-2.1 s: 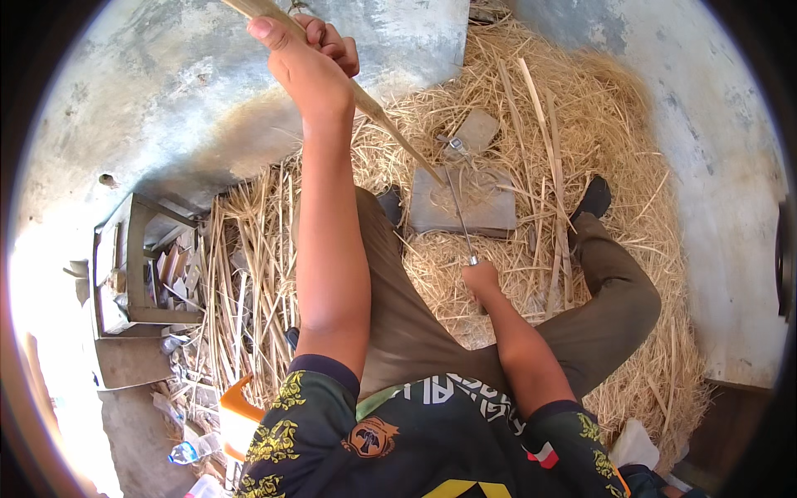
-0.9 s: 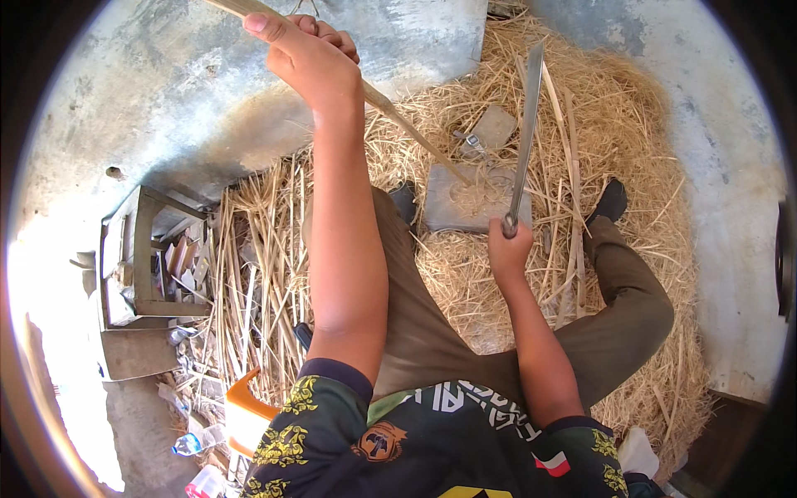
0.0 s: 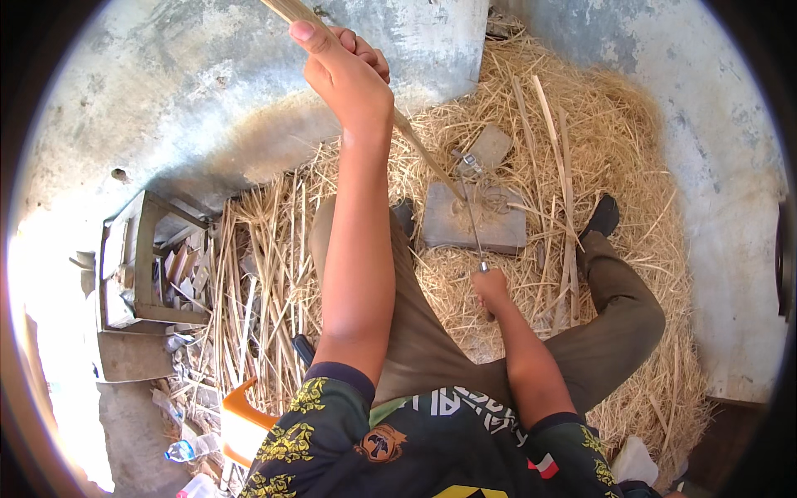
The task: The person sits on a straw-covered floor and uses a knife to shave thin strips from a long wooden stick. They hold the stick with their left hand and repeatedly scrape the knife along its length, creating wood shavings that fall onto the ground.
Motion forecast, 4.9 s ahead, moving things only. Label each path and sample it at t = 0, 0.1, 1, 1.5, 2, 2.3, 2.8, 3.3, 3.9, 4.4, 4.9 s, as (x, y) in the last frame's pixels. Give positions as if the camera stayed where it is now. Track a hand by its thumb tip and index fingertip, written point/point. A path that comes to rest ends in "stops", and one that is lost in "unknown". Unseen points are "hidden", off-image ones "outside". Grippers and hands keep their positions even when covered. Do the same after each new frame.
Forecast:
long wooden stick: (400, 121) (396, 120) (386, 121) (385, 119) (382, 119) (404, 115) (417, 116) (415, 116) (405, 115) (417, 104) (443, 128)
long metal knife: (474, 232) (474, 226) (492, 208) (486, 218) (471, 225) (483, 226) (509, 185) (485, 219) (481, 230) (509, 153) (440, 154)
left hand: (279, 34)/(347, 50) (276, 37)/(343, 55) (266, 46)/(327, 63) (266, 42)/(331, 56) (259, 49)/(325, 59) (279, 34)/(350, 48) (315, 13)/(373, 44) (308, 19)/(365, 51) (293, 26)/(347, 57) (324, 8)/(381, 44) (312, 39)/(388, 77)
right hand: (472, 275)/(476, 282) (467, 269)/(472, 276) (475, 259)/(478, 269) (477, 267)/(480, 278) (474, 275)/(479, 281) (471, 276)/(477, 278) (483, 248)/(487, 259) (472, 266)/(475, 271) (469, 271)/(472, 277) (485, 221)/(491, 241) (452, 229)/(456, 241)

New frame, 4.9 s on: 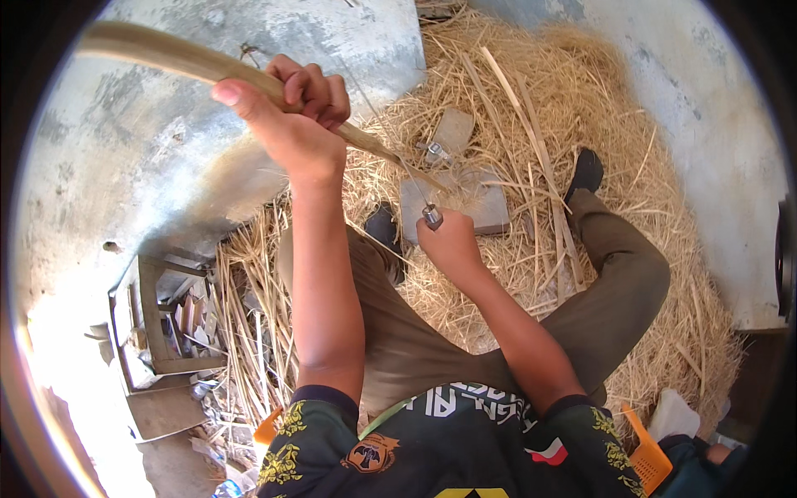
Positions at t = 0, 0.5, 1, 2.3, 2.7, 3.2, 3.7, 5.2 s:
long wooden stick: (355, 136) (350, 132) (345, 132) (321, 140) (317, 143) (311, 137) (320, 131) (311, 132)
long metal knife: (396, 152) (380, 157) (432, 207) (437, 213) (435, 211) (437, 203) (439, 210) (453, 220)
left hand: (199, 103)/(294, 102) (187, 107)/(276, 98) (189, 109)/(267, 97) (183, 123)/(254, 111) (181, 127)/(247, 116) (175, 127)/(248, 119) (174, 121)/(255, 107) (172, 119)/(246, 111)
right hand: (425, 224)/(434, 234) (424, 226)/(429, 233) (441, 236)/(449, 239) (446, 255)/(452, 262) (440, 252)/(446, 255) (444, 247)/(452, 249) (450, 248)/(456, 251) (455, 251)/(462, 257)

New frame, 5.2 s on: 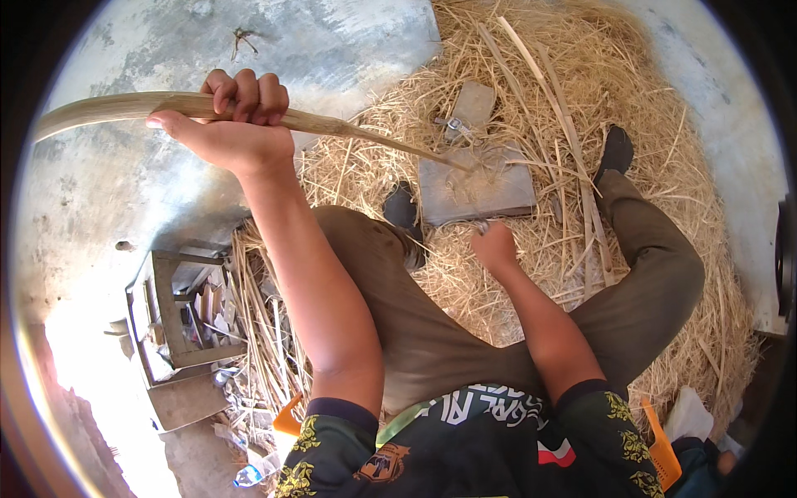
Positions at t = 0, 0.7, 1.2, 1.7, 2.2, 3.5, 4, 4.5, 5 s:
long wooden stick: (303, 121) (295, 123) (297, 132) (298, 135) (295, 124) (338, 112) (331, 118) (345, 113) (342, 120)
long metal knife: (473, 202) (475, 187) (472, 191) (464, 191) (468, 193) (434, 142) (419, 140) (444, 157) (417, 135)
left hand: (146, 130)/(226, 107) (148, 130)/(220, 108) (151, 135)/(220, 132) (150, 138)/(218, 138) (157, 115)/(213, 119) (165, 108)/(255, 78) (178, 102)/(242, 93) (180, 97)/(263, 83) (169, 108)/(271, 76)
right hand: (476, 235)/(483, 241) (475, 236)/(479, 242) (476, 233)/(483, 236) (469, 234)/(477, 238) (471, 234)/(477, 240) (450, 213)/(458, 225) (432, 216)/(440, 230) (446, 218)/(451, 231) (441, 210)/(450, 223)

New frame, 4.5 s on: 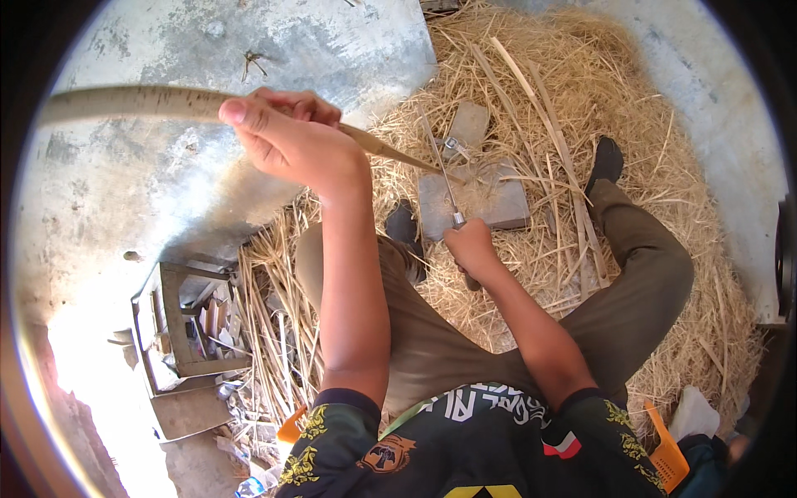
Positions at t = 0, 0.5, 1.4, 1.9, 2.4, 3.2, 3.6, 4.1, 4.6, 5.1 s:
long wooden stick: (355, 136) (353, 141) (349, 131) (342, 134) (336, 143) (336, 137) stops
long metal knife: (443, 174) (418, 154) (450, 181) (470, 207) (460, 199) (423, 186) (403, 158) (423, 162) (395, 157) (414, 161)
left hand: (217, 116)/(284, 108) (206, 124)/(291, 102) (195, 126)/(276, 103) (193, 134)/(271, 105) (192, 148)/(261, 117) (190, 133)/(263, 116) stops
right hand: (446, 231)/(451, 243) (441, 223)/(450, 235) (456, 235)/(460, 244) (466, 243)/(471, 252) (455, 239)/(461, 249) (439, 230)/(446, 238) (440, 226)/(446, 234) (444, 230)/(450, 238) stops

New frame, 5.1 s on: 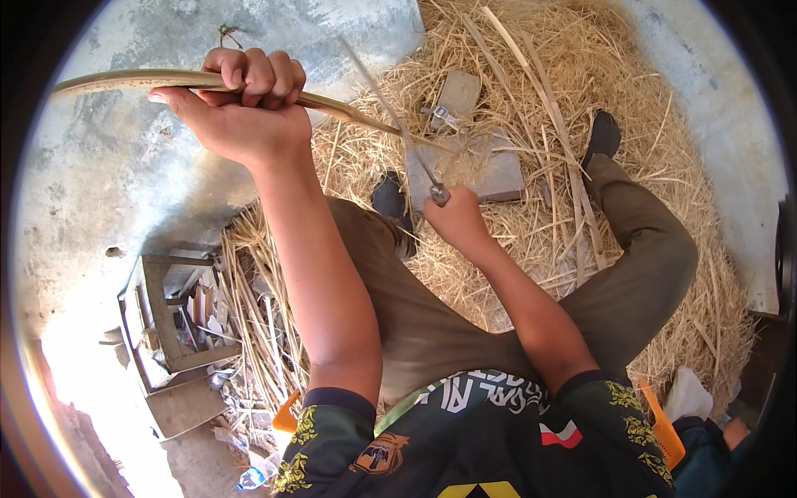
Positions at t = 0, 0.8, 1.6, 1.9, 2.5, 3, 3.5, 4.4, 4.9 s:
long wooden stick: (319, 103) (310, 105) (307, 104) (311, 103) (298, 106) stops
long metal knife: (401, 131) (400, 133) (435, 170) (461, 181) (467, 185) (470, 187) (464, 178) (469, 182) (472, 185)
left hand: (145, 114)/(235, 86) (145, 116)/(228, 93) (145, 116)/(228, 88) (147, 113)/(231, 86) (144, 125)/(219, 96) (143, 117)/(223, 88) (148, 110)/(229, 90) (152, 100)/(233, 81) (154, 98)/(237, 78)
right hand: (432, 204)/(440, 214) (432, 199)/(439, 204) (443, 213)/(449, 219) (461, 220)/(468, 223) (467, 221)/(474, 227) (469, 228)/(476, 235) (463, 232)/(469, 240) (471, 230)/(477, 240) (476, 235)/(481, 247)

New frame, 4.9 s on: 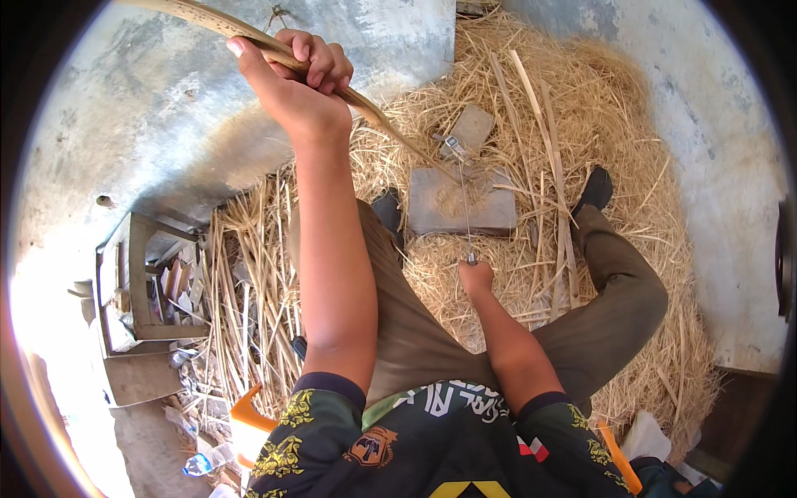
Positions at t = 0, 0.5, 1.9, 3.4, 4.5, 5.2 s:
long wooden stick: (357, 102) (361, 102) (351, 103) (313, 68) (318, 69) (309, 70)
long metal knife: (467, 214) (473, 176) (457, 196) (426, 145) (450, 179) (429, 158)
left hand: (224, 49)/(305, 61) (227, 45)/(306, 62) (213, 57)/(291, 71) (247, 52)/(318, 81) (264, 47)/(324, 81) (256, 47)/(314, 81)
right hand: (462, 262)/(465, 273) (459, 230)/(462, 243) (453, 236)/(459, 243) (436, 217)/(439, 228) (451, 225)/(456, 232) (438, 216)/(443, 224)

